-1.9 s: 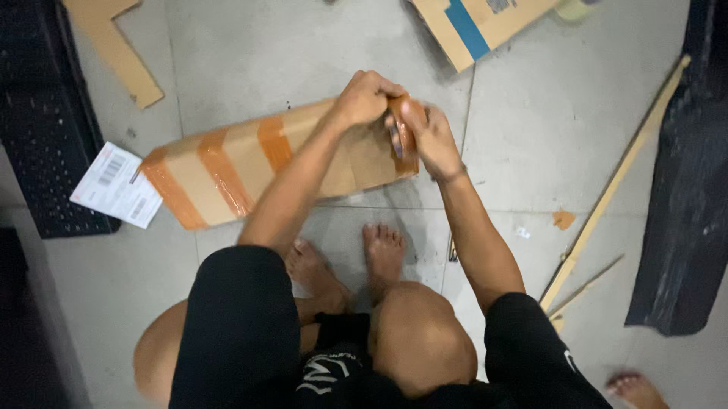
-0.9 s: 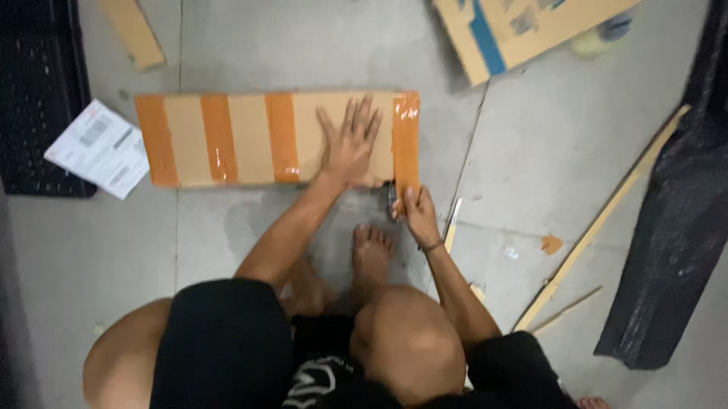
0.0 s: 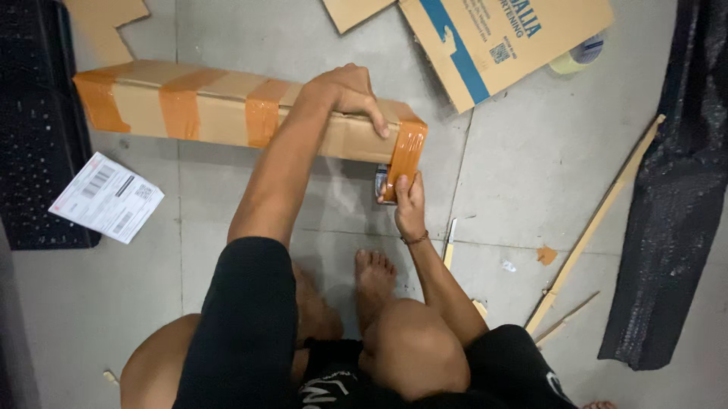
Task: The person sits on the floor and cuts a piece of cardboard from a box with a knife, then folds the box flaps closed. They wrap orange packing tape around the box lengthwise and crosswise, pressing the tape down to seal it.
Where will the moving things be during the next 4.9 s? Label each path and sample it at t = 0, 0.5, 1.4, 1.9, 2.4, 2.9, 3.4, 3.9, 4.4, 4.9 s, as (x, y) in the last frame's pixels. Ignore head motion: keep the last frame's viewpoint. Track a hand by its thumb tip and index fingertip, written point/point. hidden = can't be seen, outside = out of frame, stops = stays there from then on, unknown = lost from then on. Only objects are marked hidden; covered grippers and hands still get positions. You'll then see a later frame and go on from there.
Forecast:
long cardboard box with orange tape stripes: (250, 109) (263, 131) (266, 127) (264, 120) (268, 128) (264, 131) (264, 131) (264, 131) (265, 130) (283, 175)
orange packing tape roll: (392, 185) (399, 196) (394, 188) (391, 193) (388, 207) (394, 198) (391, 196) (393, 204) (379, 231) (368, 269)
yellow utility knife: (449, 249) (449, 249) (449, 249) (449, 249) (449, 249) (449, 249) (455, 216) (447, 178) (495, 217) (495, 217)
left hand: (377, 135)/(360, 115) (414, 129)/(421, 82) (406, 189)/(387, 168) (406, 186)/(386, 169) (403, 182)/(400, 177) (400, 166)/(400, 167) (374, 158)/(402, 166) (389, 177)/(392, 170) (389, 222)/(393, 216) (383, 264)/(389, 257)
right hand: (406, 173)/(396, 169) (412, 181)/(401, 182) (421, 114)/(412, 113) (421, 129)/(407, 131) (396, 168)/(405, 145) (443, 178)/(457, 151) (459, 224)/(454, 212) (443, 176)/(446, 170) (390, 165)/(383, 110) (388, 199)/(384, 195)

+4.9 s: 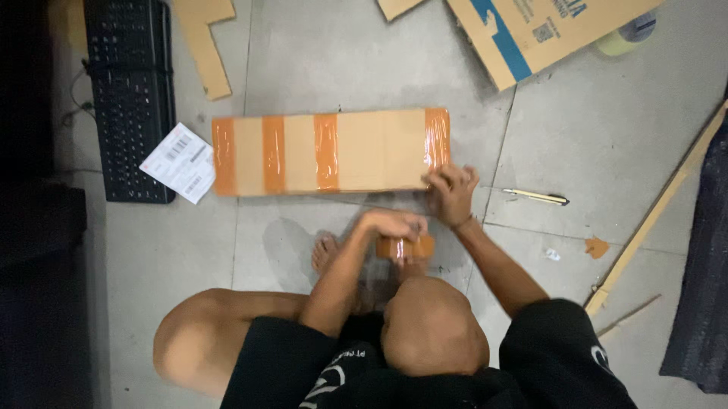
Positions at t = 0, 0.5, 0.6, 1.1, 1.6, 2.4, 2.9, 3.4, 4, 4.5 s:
long cardboard box with orange tape stripes: (331, 152) (334, 155) (334, 155) (334, 155) (337, 155) (338, 144) (330, 124) (335, 139) (343, 145) (342, 136)
orange packing tape roll: (405, 247) (389, 159) (397, 172) (397, 161) (393, 159) (395, 164) (399, 189) (401, 171) (395, 115) (410, 180)
left hand: (420, 242)/(426, 237) (400, 170)/(371, 127) (409, 178)/(386, 133) (405, 161)/(403, 142) (405, 169)/(390, 139) (384, 180)/(365, 114) (364, 147)/(357, 102) (364, 132)/(364, 126) (378, 144)/(366, 94) (380, 178)/(365, 99)
right hand: (428, 181)/(424, 173) (391, 141)/(395, 133) (386, 113)/(394, 104) (384, 99)/(389, 91) (368, 100)/(375, 102) (396, 151)/(392, 155) (404, 166)/(394, 174) (401, 157)/(395, 158) (397, 91)/(389, 102) (416, 158)/(410, 161)

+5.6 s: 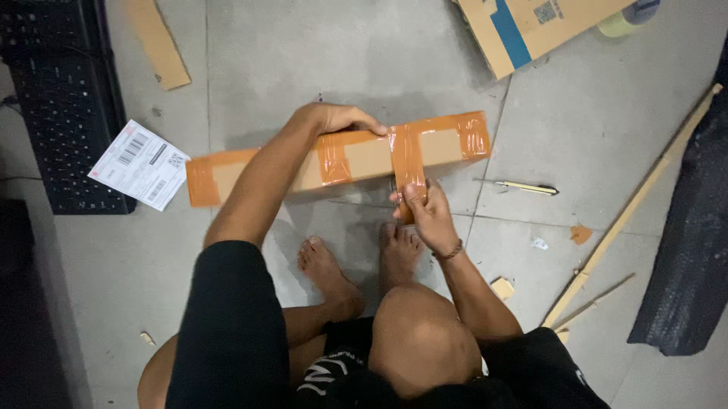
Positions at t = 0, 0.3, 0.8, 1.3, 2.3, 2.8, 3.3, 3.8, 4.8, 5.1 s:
long cardboard box with orange tape stripes: (337, 160) (327, 136) (327, 123) (321, 108) (325, 125) (323, 126) (325, 122) (325, 122) (324, 124) (323, 96)
orange packing tape roll: (411, 201) (398, 133) (394, 121) (405, 171) (409, 194) (407, 198) (402, 182) (406, 184) (221, 80) (218, 148)
yellow utility knife: (527, 187) (527, 187) (527, 187) (527, 187) (527, 187) (527, 187) (527, 187) (461, 176) (465, 166) (465, 166)
left hand: (383, 133)/(372, 137) (347, 90)/(332, 68) (373, 167)/(353, 80) (364, 138)/(344, 53) (410, 173)/(400, 181) (406, 173)/(405, 163) (399, 141)/(418, 154) (375, 153)/(406, 151) (235, 76)/(227, 74) (238, 148)/(206, 136)
right hand: (410, 183)/(402, 182) (401, 110)/(393, 112) (402, 88)/(397, 104) (411, 150)/(405, 159) (414, 185)/(411, 176) (394, 157)/(385, 130) (467, 179)/(472, 157) (462, 182)/(448, 160) (408, 144)/(396, 147) (383, 77)/(382, 76)

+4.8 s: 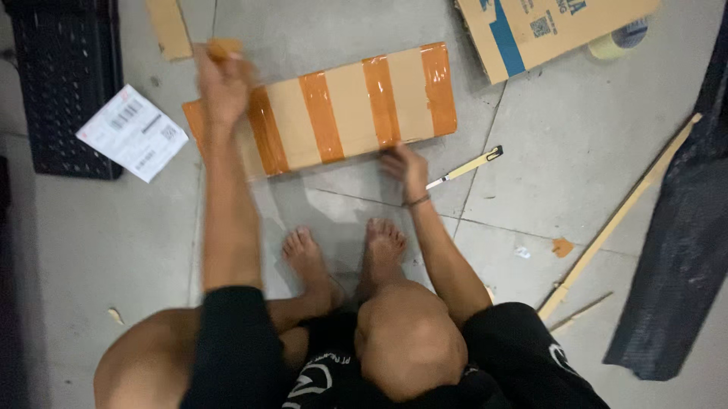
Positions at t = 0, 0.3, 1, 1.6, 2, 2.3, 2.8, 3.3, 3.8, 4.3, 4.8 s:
long cardboard box with orange tape stripes: (322, 117) (324, 89) (305, 74) (311, 71) (290, 73) (258, 60) (258, 60) (258, 60) (258, 60) (258, 60) (295, 74)
orange packing tape roll: (225, 60) (214, 129) (276, 173) (288, 145) (261, 115) (289, 86) (288, 66) (291, 65) (291, 67) (288, 50) (288, 44)
left hand: (239, 58)/(231, 55) (234, 132)/(204, 117) (295, 163)/(273, 159) (296, 132)/(279, 130) (271, 110)/(254, 103) (290, 88)/(277, 74) (305, 73)/(297, 30) (301, 58)/(301, 32) (301, 59)/(299, 36) (301, 53)/(278, 26) outside
right hand: (403, 145)/(391, 148) (384, 76)/(383, 76) (342, 127)/(359, 86) (319, 149)/(326, 95) (304, 148)/(316, 92) (298, 101)/(294, 49) outside outside outside outside (272, 39)/(280, 36)

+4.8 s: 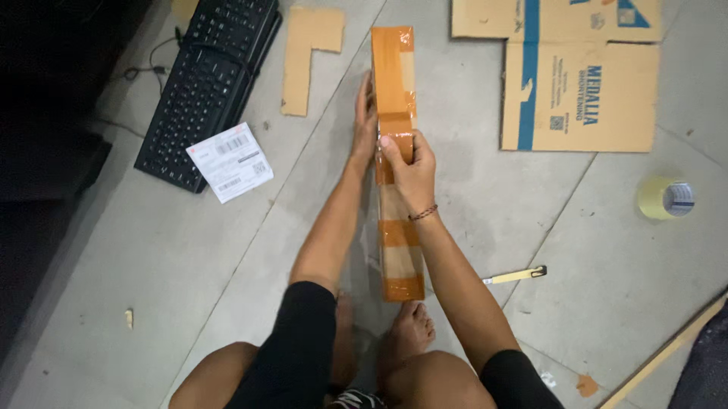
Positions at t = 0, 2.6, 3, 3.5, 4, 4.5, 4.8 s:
long cardboard box with orange tape stripes: (398, 170) (437, 181) (444, 152) (444, 143) stops
orange packing tape roll: (397, 145) (418, 334) (423, 297) (426, 277) (423, 285) stops
yellow utility knife: (515, 275) (515, 275) (515, 275) (515, 275) (515, 275) (515, 306) (483, 290)
left hand: (382, 90)/(363, 62) (471, 86)/(458, 48) (439, 215)/(435, 183) (424, 271)/(413, 256) (425, 265)/(428, 259) (416, 255)/(426, 255) (416, 265)/(420, 257)
right hand: (387, 139)/(392, 137) (416, 329)/(410, 321) (425, 292)/(419, 283) (425, 267)/(461, 234) (428, 261)/(451, 231) (506, 303)/(502, 294) (477, 293)/(476, 279)

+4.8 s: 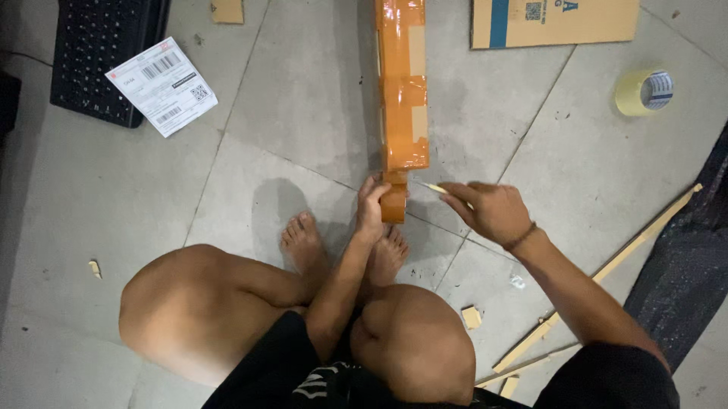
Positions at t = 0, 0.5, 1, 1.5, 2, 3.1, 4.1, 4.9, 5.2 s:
long cardboard box with orange tape stripes: (402, 40) (402, 40) (421, 32) (385, 69) (364, 79) (364, 79) (364, 79) (359, 88) (359, 92)
orange packing tape roll: (394, 203) (401, 232) (397, 235) (403, 238) (396, 97) (409, 73) (404, 75) (402, 77) (410, 198)
yellow utility knife: (450, 195) (507, 202) stops
left hand: (386, 183)/(390, 176) (416, 216)/(411, 209) (404, 223)/(404, 218) (409, 232)/(414, 230) (408, 105)/(400, 79) (420, 83)/(418, 54) (417, 84)/(409, 62) (375, 48)/(371, 10) (374, 42)/(371, 6)
right hand: (445, 200)/(444, 188) (410, 185)/(408, 129) (419, 151)/(458, 99) (402, 188)/(422, 142) (407, 108)/(415, 80) outside outside (400, 73)/(394, 76) (414, 184)/(407, 187)

